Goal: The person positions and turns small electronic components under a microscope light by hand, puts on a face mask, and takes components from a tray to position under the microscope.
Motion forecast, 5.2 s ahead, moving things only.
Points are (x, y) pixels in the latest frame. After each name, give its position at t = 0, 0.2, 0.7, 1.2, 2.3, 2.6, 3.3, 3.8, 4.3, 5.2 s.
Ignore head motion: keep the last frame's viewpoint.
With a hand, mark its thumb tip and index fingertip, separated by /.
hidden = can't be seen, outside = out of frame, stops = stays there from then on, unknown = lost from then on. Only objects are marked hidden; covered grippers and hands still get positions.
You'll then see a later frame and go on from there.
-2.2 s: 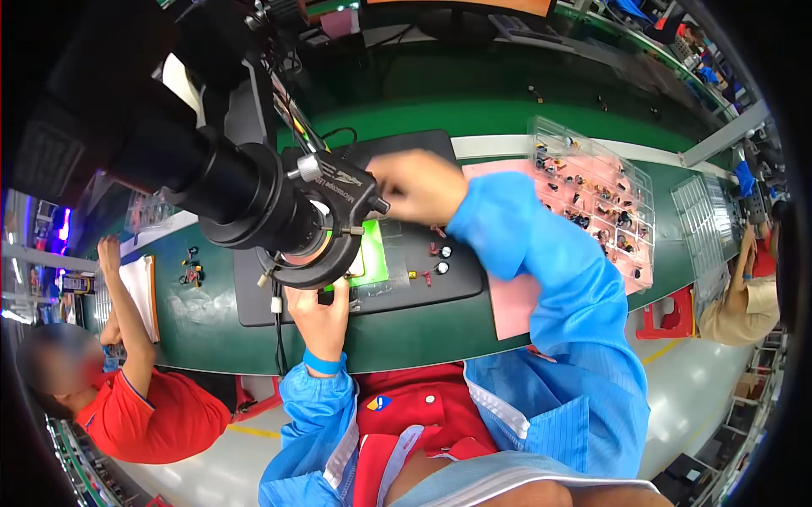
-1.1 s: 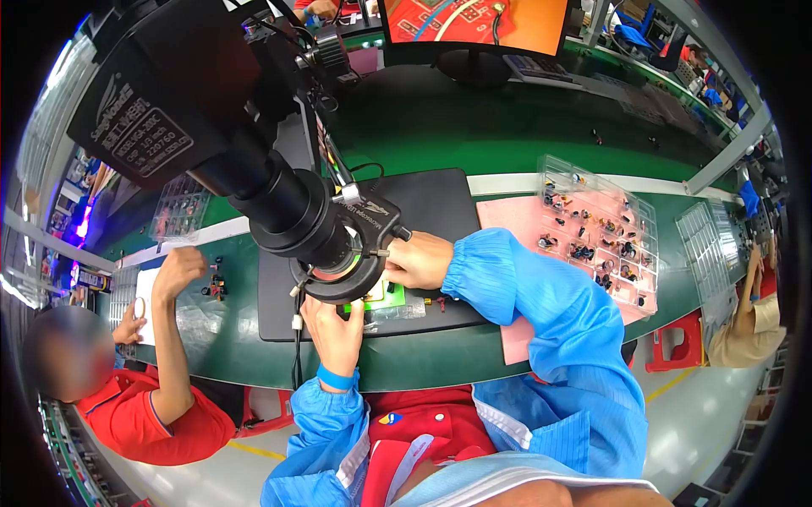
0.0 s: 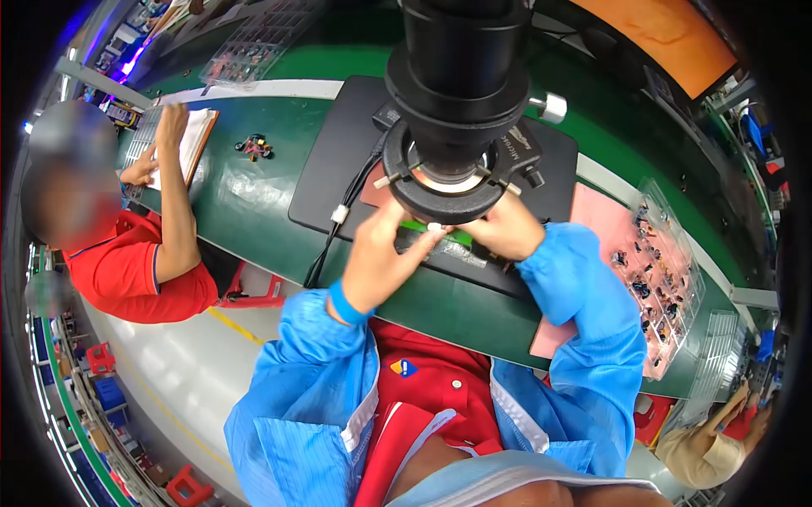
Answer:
small red wired circuit board: hidden hidden hidden (515, 209) (488, 203) (472, 232) (453, 220) hidden hidden hidden
left hand: (436, 233)/(427, 203) (430, 225)/(424, 207) (433, 224)/(431, 207) (435, 223)/(436, 204) (441, 224)/(442, 208) (440, 220)/(442, 211) (426, 214)/(417, 202) (426, 216)/(422, 201) (311, 167)/(305, 153) (431, 219)/(425, 206)
right hand: (450, 218)/(439, 203) (440, 215)/(437, 197) (520, 242)/(524, 209) (517, 211)/(508, 202) (460, 216)/(467, 197) (455, 214)/(457, 190) (498, 215)/(490, 207) (494, 205)/(481, 191) (472, 199)/(467, 161) (538, 132)/(540, 115)

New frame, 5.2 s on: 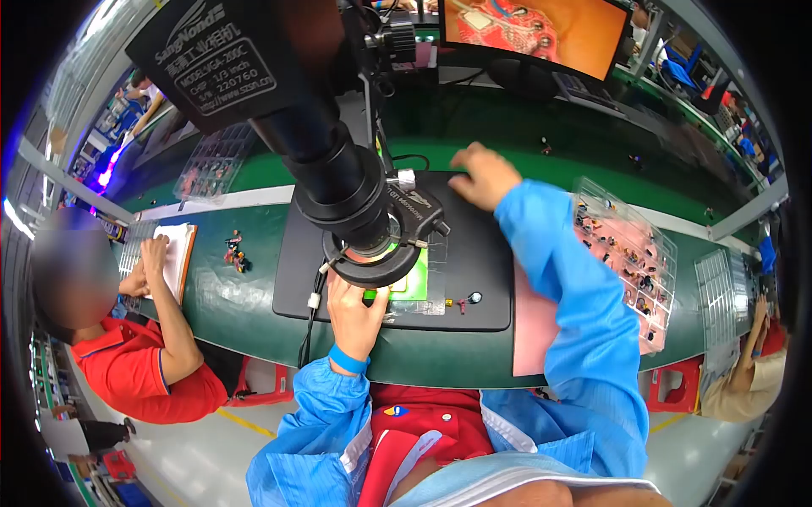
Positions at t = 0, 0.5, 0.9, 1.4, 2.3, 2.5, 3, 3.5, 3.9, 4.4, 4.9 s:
small black wired component: (546, 146) (515, 145) hidden hidden hidden hidden hidden (402, 280) (402, 262) (394, 262) (393, 262)
left hand: (384, 286)/(377, 277) (384, 286)/(375, 274) (329, 278)/(326, 277) (212, 479)/(168, 485) outside outside (386, 350)/(386, 346) (388, 284)/(383, 275) stops
right hand: (457, 182)/(456, 166) (520, 152)/(517, 150) (442, 251)/(429, 229) (429, 253)/(419, 236) (425, 250)/(418, 237) (423, 251)/(419, 238) (413, 258)/(416, 254) (404, 277)/(400, 262) (689, 373)/(666, 331) (686, 451)/(678, 427) (711, 454)/(701, 452)

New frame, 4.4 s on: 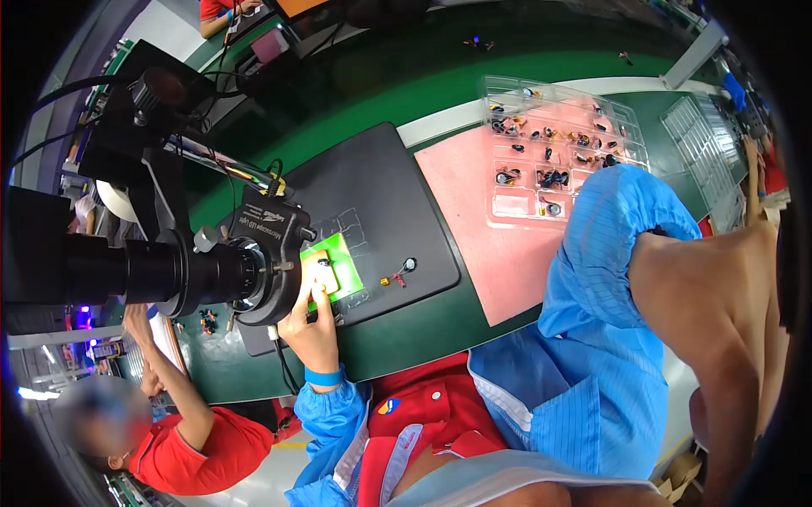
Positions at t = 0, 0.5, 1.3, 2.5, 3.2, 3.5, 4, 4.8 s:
small wired circuit board with round speaker: (400, 273) (400, 273) (400, 273) (400, 273) (355, 268) hidden hidden hidden
small black wired component: (322, 262) (324, 261) (323, 258) (216, 291) (183, 297) stops
small wired component with blue LED: (477, 43) (477, 43) (477, 43) (477, 43) (477, 43) (477, 43) (387, 64) (322, 253)
left hand: (318, 291)/(313, 282) (315, 292)/(310, 283) (318, 289)/(310, 278) (208, 311)/(203, 311) (347, 305)/(333, 294) (300, 298)/(295, 293) (306, 294)/(295, 292) (313, 295)/(302, 285)
right hand: (695, 434)/(672, 419) (736, 421)/(713, 442) (696, 459)/(679, 417) (597, 389)/(595, 345) (350, 291)/(353, 286) (338, 202)/(343, 189) (389, 68)/(391, 61) (349, 247)/(352, 238)

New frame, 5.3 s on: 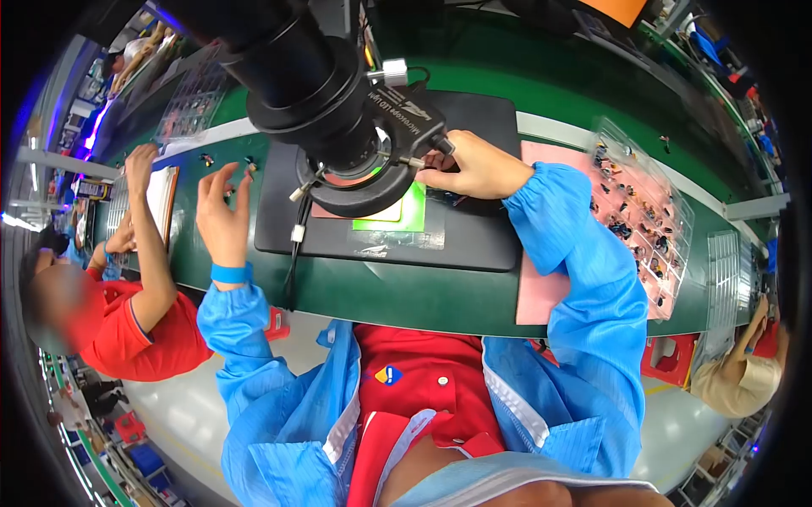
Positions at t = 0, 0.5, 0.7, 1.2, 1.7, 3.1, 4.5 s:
small red and black wired component: (665, 143) (665, 143) (665, 143) (665, 143) (665, 143) (665, 143) (603, 111)
left hand: (243, 180)/(236, 168) (377, 215)/(371, 206) (373, 215)/(367, 204) (375, 213)/(368, 201) (372, 212)/(366, 207) (392, 218)/(384, 214) (370, 215)/(369, 205)
right hand: (420, 181)/(418, 167) (398, 191)/(387, 180) (401, 194)/(395, 185) (449, 194)/(441, 184) (437, 188)/(434, 180) (393, 212)/(378, 198) (601, 110)/(597, 102)

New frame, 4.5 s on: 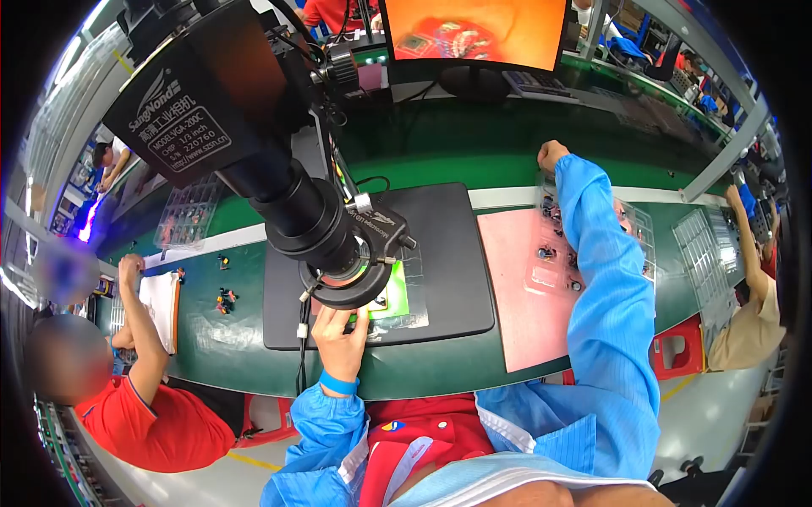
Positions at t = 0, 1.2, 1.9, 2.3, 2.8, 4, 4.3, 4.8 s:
small red and black wired component: (544, 161) hidden (414, 283) (406, 278) (404, 283) (400, 283) hidden hidden
bunch of small wired components: (548, 252) (548, 252) (548, 252) (548, 252) (547, 250) (562, 246) (456, 255) (423, 281)
left hand: (361, 307)/(359, 298) (282, 293)/(276, 284) (378, 306)/(373, 296) (369, 297)/(365, 290) (371, 299)/(366, 294) (370, 301)/(367, 290) (359, 305)/(355, 293) (289, 302)/(289, 287)
right hand: (543, 161)/(538, 154) (399, 279)/(394, 277) (391, 297)/(390, 283) (584, 242)/(587, 227) (550, 234)/(578, 239) (569, 246)/(569, 234) (451, 259)/(447, 249) (401, 263)/(394, 251)

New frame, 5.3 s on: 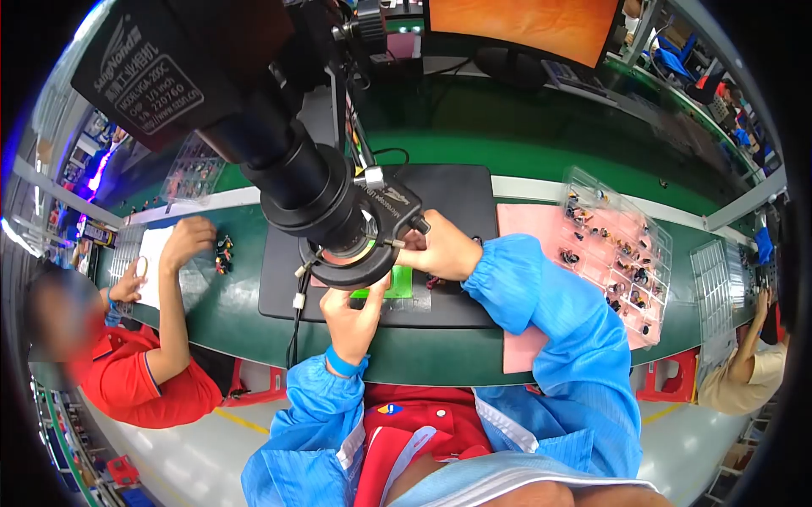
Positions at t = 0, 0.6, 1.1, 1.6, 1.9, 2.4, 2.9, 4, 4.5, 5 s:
left hand: (383, 279)/(380, 270) (375, 285)/(375, 271) (383, 287)/(380, 275) (379, 285)/(375, 275) (339, 278)/(330, 264) (373, 284)/(358, 267) (366, 281)/(362, 274) (290, 269)/(286, 262) (369, 300)/(354, 277) (365, 284)/(364, 274)
right hand: (388, 259)/(375, 233) (389, 271)/(383, 265) (432, 276)/(432, 258) (439, 250)/(435, 239) (435, 235)/(435, 233) (397, 262)/(394, 255) (395, 267)/(385, 255) (402, 255)/(396, 242) (383, 279)/(386, 262) (379, 276)/(368, 262)

